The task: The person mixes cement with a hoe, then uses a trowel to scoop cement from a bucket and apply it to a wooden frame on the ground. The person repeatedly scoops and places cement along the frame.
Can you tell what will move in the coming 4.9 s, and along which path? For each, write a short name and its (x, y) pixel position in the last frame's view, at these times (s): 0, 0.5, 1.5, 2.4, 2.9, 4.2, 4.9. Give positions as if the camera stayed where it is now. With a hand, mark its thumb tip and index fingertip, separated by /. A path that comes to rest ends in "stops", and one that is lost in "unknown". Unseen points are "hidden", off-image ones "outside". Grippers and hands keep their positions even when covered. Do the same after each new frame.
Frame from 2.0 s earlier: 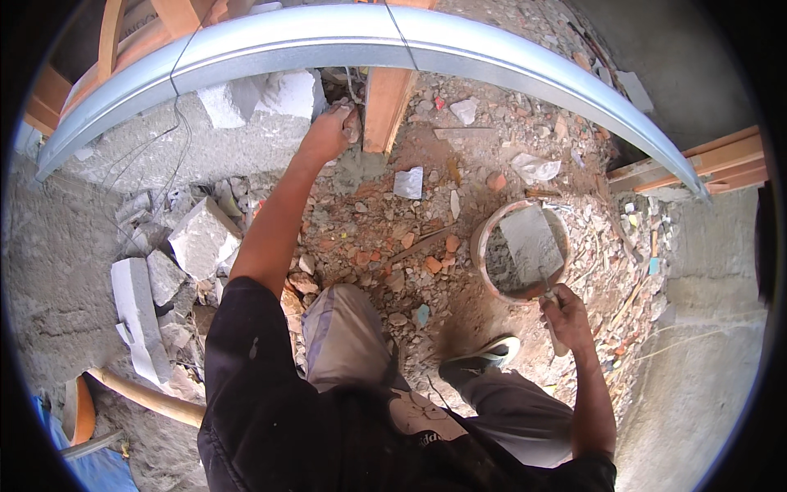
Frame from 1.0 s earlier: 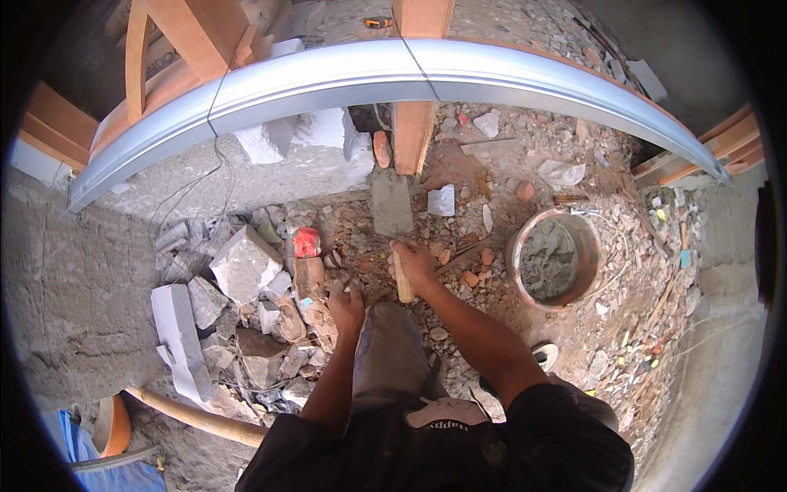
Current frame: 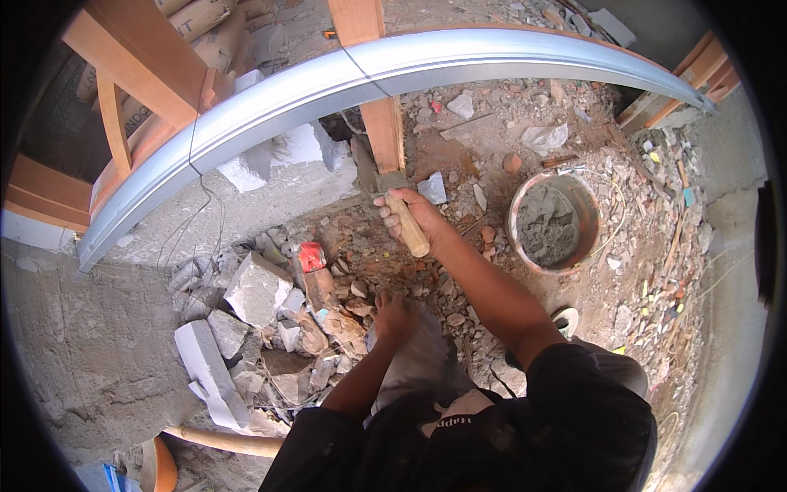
trowel with wooden handle: (385, 197) (582, 224) (528, 258) (360, 196) (577, 221) (565, 255) (510, 257)
right hand: (391, 194)/(380, 206) (592, 247)/(598, 233) (533, 267)/(534, 275) (369, 190)/(358, 207) (593, 236)/(595, 229) (558, 260)/(561, 269) (516, 272)/(520, 274)

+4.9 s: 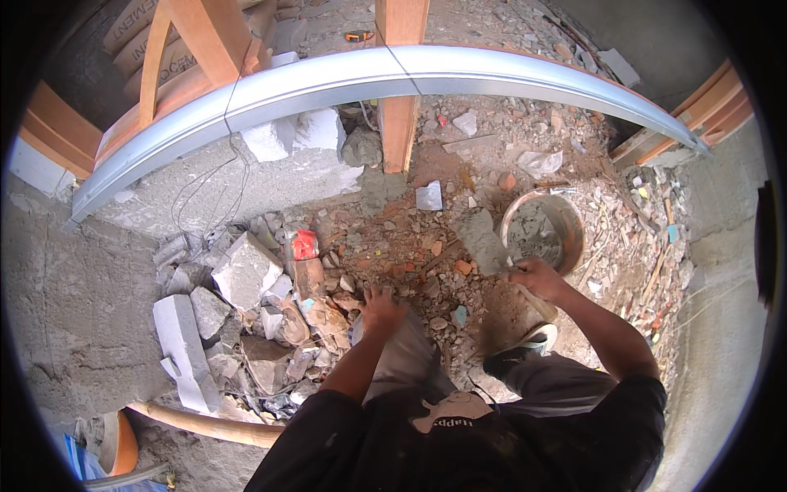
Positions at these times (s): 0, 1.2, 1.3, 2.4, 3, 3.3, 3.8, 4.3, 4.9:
trowel with wooden handle: (502, 263) (382, 175) (381, 171) (489, 245) (367, 214) (364, 206) (363, 199) (378, 222) (369, 207)
right hand: (507, 277)/(510, 281) (383, 176)/(378, 190) (385, 173)/(379, 187) (488, 257)/(489, 260) (364, 216)/(358, 223) (357, 207)/(351, 214) (371, 199)/(357, 206) (403, 218)/(379, 228) (371, 198)/(359, 199)

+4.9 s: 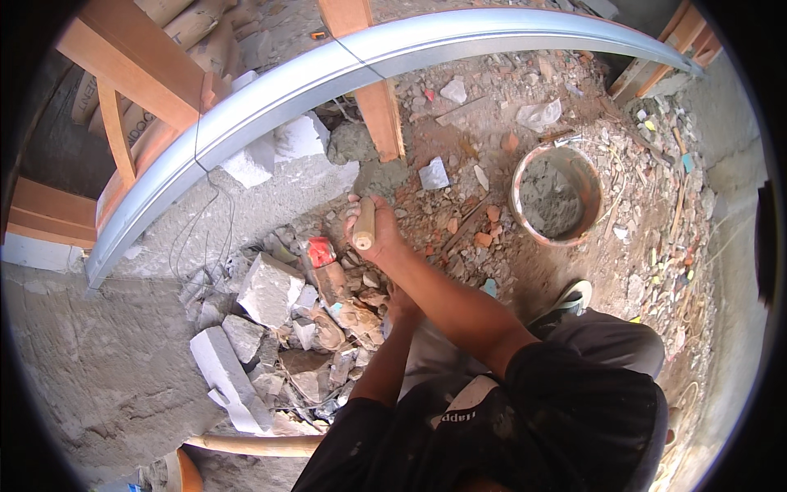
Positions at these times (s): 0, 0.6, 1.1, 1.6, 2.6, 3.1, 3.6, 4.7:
trowel with wooden handle: (366, 203) (333, 174) (348, 174) (320, 204) (574, 211) stops
left hand: (425, 298)/(406, 277) (421, 301)/(407, 281) (418, 302)/(403, 281) (424, 303)/(410, 284) (413, 284)/(400, 277) (411, 282)/(400, 276) (402, 283)/(392, 277) (502, 259)/(493, 234)
right hand: (365, 195)/(352, 199) (340, 161)/(326, 167) (355, 161)/(345, 164) (320, 195)/(308, 211) (585, 218)/(588, 188) (579, 325)/(571, 321) (588, 305)/(585, 307) (615, 215)/(616, 198)

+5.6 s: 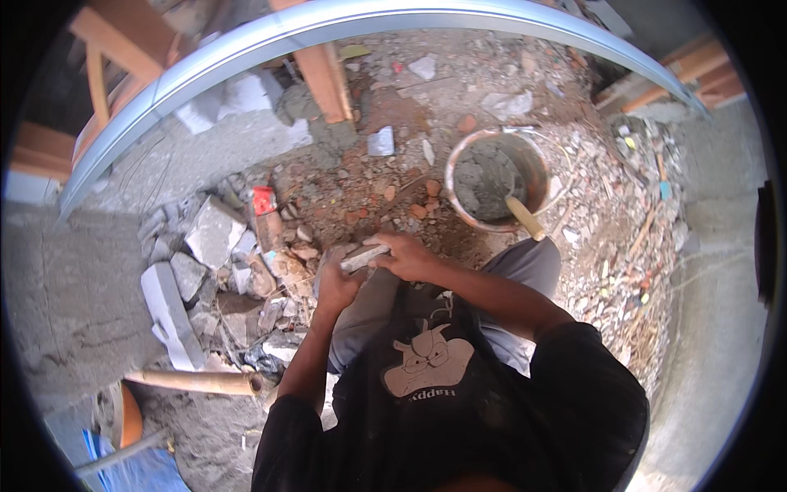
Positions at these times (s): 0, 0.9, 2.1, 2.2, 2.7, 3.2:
flat whitish block fragment: (364, 257) (353, 218) (327, 210) (326, 211) hidden hidden
left hand: (364, 271)/(355, 248) (347, 213)/(350, 210) (329, 217)/(318, 208) (332, 214)/(315, 208) (371, 232)/(360, 218) (346, 253)/(331, 237)
right hand: (370, 265)/(368, 247) (490, 308)/(489, 305) (606, 221)/(607, 218) (610, 208)/(611, 205) (627, 183)/(634, 173) (631, 178)/(632, 169)

